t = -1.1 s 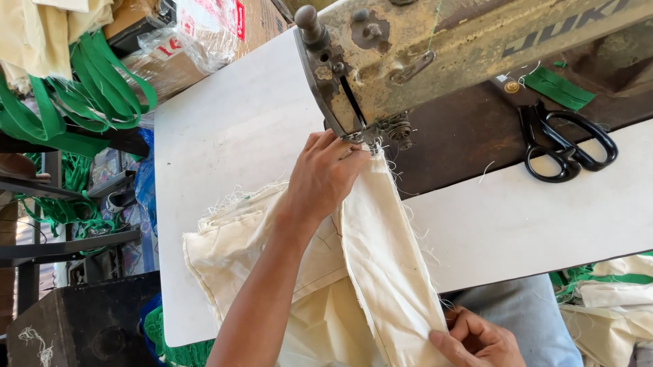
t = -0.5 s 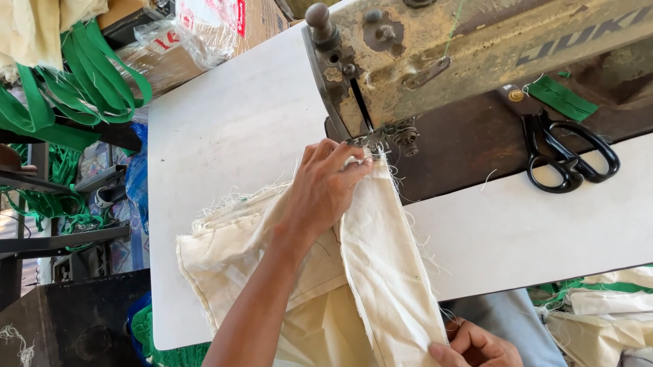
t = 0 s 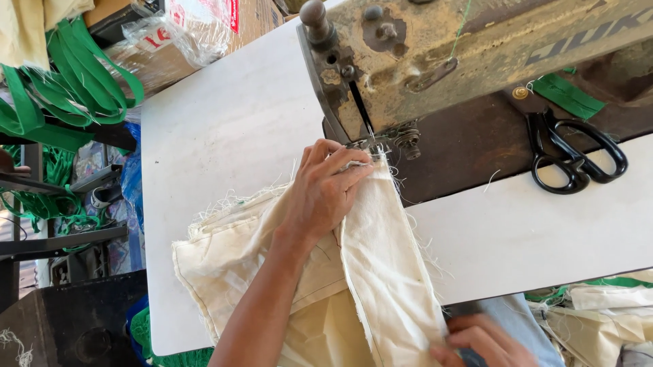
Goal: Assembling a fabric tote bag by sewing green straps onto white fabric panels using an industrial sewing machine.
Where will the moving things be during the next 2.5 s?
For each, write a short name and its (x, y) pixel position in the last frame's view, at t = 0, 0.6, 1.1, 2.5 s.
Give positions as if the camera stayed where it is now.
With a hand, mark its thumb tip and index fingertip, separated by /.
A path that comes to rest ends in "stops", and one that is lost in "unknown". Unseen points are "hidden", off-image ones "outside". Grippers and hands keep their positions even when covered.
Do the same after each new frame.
cream fabric tote bag panel: (388, 269) (388, 280) (388, 284) (382, 277)
left hand: (365, 170)/(375, 169) (363, 173)/(372, 179) (367, 175)/(371, 179) outside
right hand: (428, 335)/(450, 349) (407, 149)/(413, 119) (407, 264)/(399, 230) (439, 355)/(433, 335)

